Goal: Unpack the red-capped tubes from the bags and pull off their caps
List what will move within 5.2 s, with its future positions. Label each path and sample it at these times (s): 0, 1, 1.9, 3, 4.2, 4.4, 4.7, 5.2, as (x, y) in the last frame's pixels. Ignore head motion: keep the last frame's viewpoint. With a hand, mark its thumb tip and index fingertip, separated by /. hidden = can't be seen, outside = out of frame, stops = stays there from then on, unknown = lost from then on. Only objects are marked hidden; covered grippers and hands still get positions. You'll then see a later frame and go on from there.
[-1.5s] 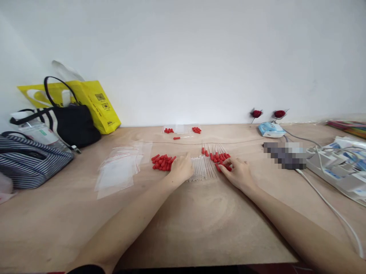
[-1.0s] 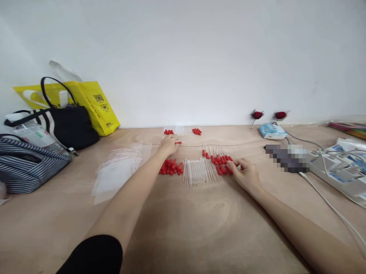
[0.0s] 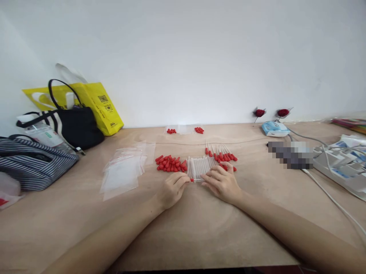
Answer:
red rubber cap: (192, 180) (194, 187) (162, 156) hidden hidden hidden hidden hidden
clear glass tube: (198, 180) (201, 186) (210, 160) hidden hidden hidden hidden hidden
red rubber cap: (206, 151) (206, 151) (206, 151) (207, 152) (204, 185) (205, 186) (206, 188) (222, 168)
clear glass tube: (206, 145) (206, 145) (206, 145) (207, 145) (199, 185) (199, 186) (199, 188) (192, 174)
left hand: (187, 183)/(191, 182) (191, 189)/(194, 192) (162, 158)/(159, 157) (152, 156)/(155, 155) (197, 184)/(196, 186) (197, 185)/(196, 187) (198, 186)/(196, 188) (188, 176)/(191, 176)
right hand: (205, 182)/(202, 176) (208, 189)/(204, 188) (213, 165)/(210, 163) (208, 149)/(211, 152) (207, 186)/(205, 184) (208, 188)/(207, 187) (209, 189)/(207, 189) (226, 170)/(223, 169)

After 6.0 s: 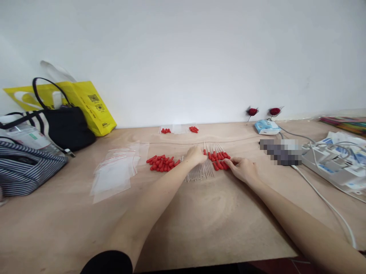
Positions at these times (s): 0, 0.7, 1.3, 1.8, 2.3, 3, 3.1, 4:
red rubber cap: hidden hidden (217, 153) (206, 179) (201, 186) (229, 157) (233, 159) (230, 155)
clear glass tube: hidden hidden (215, 147) (196, 178) (194, 186) (187, 162) (195, 152) (205, 158)
left hand: (204, 159)/(204, 156) (179, 170)/(177, 173) (181, 177)/(182, 171) (188, 179)/(192, 171) (187, 184)/(190, 187) (186, 164)/(189, 165) (194, 158)/(195, 161) (207, 163)/(209, 158)
right hand: (226, 160)/(227, 165) (217, 151)/(222, 156) (215, 150)/(219, 154) (203, 180)/(209, 181) (200, 187)/(203, 186) (229, 157)/(229, 159) (232, 158)/(232, 160) (225, 153)/(228, 159)

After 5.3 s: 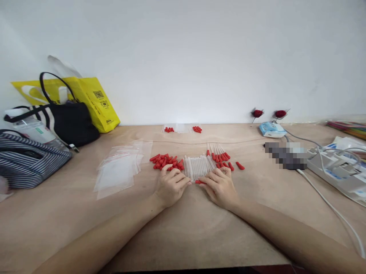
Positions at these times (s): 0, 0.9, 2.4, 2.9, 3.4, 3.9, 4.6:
red rubber cap: (199, 182) (200, 187) (236, 161) hidden hidden hidden hidden
clear glass tube: (193, 182) (194, 187) (208, 159) hidden hidden hidden hidden
red rubber cap: hidden hidden hidden hidden (225, 155) (221, 153) (201, 183)
clear glass tube: hidden hidden hidden hidden (221, 148) (215, 149) (194, 183)
left hand: (190, 180)/(190, 181) (190, 183)/(190, 187) (210, 163)/(211, 159) (204, 163)/(205, 157) (180, 181)/(183, 180) (181, 178)/(185, 172) (191, 183)/(194, 184)
right hand: (201, 183)/(200, 181) (205, 189)/(203, 190) (235, 160)/(234, 163) (236, 157)/(237, 162) (222, 155)/(224, 158) (221, 156)/(217, 154) (203, 184)/(201, 182)

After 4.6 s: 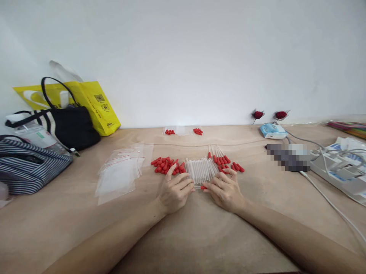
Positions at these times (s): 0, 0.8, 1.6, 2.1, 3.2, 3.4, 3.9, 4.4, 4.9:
red rubber cap: (204, 187) (238, 157) (237, 161) hidden hidden hidden hidden hidden hidden
clear glass tube: (197, 187) (185, 159) (190, 165) hidden hidden hidden hidden hidden hidden
red rubber cap: hidden hidden hidden (230, 158) (206, 181) (204, 183) (204, 187) (226, 159) (233, 155)
clear glass tube: hidden hidden hidden (224, 152) (197, 181) (198, 183) (198, 187) (180, 161) (187, 162)
left hand: (194, 187)/(196, 187) (183, 162)/(185, 162) (187, 163)/(188, 163) (187, 162)/(187, 163) (194, 182)/(193, 178) (196, 184)/(198, 180) (196, 186)/(197, 186) (176, 165)/(180, 165) (186, 165)/(186, 168)
right hand: (205, 187)/(203, 185) (237, 156)/(237, 158) (236, 158)/(235, 163) (226, 156)/(231, 161) (209, 181)/(209, 182) (205, 185)/(203, 180) (208, 187)/(206, 186) (227, 160)/(225, 158) (230, 152)/(231, 155)

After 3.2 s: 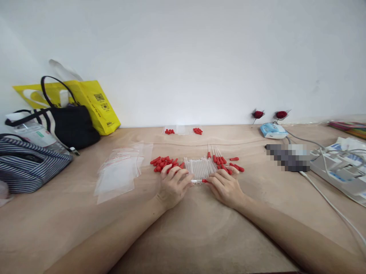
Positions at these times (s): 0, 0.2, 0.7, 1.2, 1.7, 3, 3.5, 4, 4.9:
red rubber cap: (205, 180) (203, 183) (203, 187) (225, 159) (233, 154) hidden hidden hidden hidden
clear glass tube: (196, 181) (197, 183) (197, 187) (179, 160) (186, 162) hidden hidden hidden hidden
red rubber cap: hidden hidden hidden hidden hidden (224, 150) (205, 188) (208, 191) (212, 189)
clear glass tube: hidden hidden hidden hidden hidden (220, 143) (198, 187) (198, 190) (187, 185)
left hand: (193, 182)/(192, 177) (195, 183)/(197, 180) (195, 186)/(196, 186) (175, 165)/(179, 164) (186, 165)/(186, 168) (179, 177)/(181, 177) (193, 187)/(197, 184) (190, 189)/(190, 191) (184, 185)/(184, 189)
right hand: (208, 181)/(208, 182) (204, 184)/(202, 179) (207, 187)/(205, 186) (227, 160)/(225, 157) (230, 152)/(231, 155) (221, 146)/(223, 150) (203, 189)/(204, 189) (205, 193)/(206, 190) (211, 189)/(209, 190)

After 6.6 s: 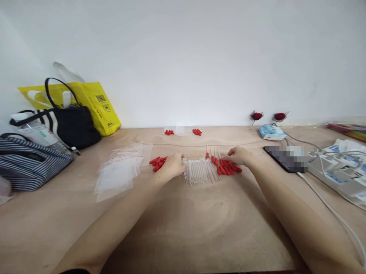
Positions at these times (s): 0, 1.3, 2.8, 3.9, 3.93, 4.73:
red rubber cap: hidden (224, 161) (199, 192) (212, 179) (213, 175) (219, 154)
clear glass tube: hidden (219, 152) (193, 192) (189, 187) (190, 186) (209, 163)
left hand: (185, 165)/(185, 160) (184, 185)/(187, 176) (189, 192)/(193, 189) (181, 188)/(184, 188) (182, 186)/(186, 187) (209, 170)/(212, 165)
right hand: (222, 159)/(228, 160) (223, 161)/(224, 163) (198, 192)/(195, 190) (215, 181)/(212, 180) (217, 176)/(214, 175) (214, 154)/(219, 158)

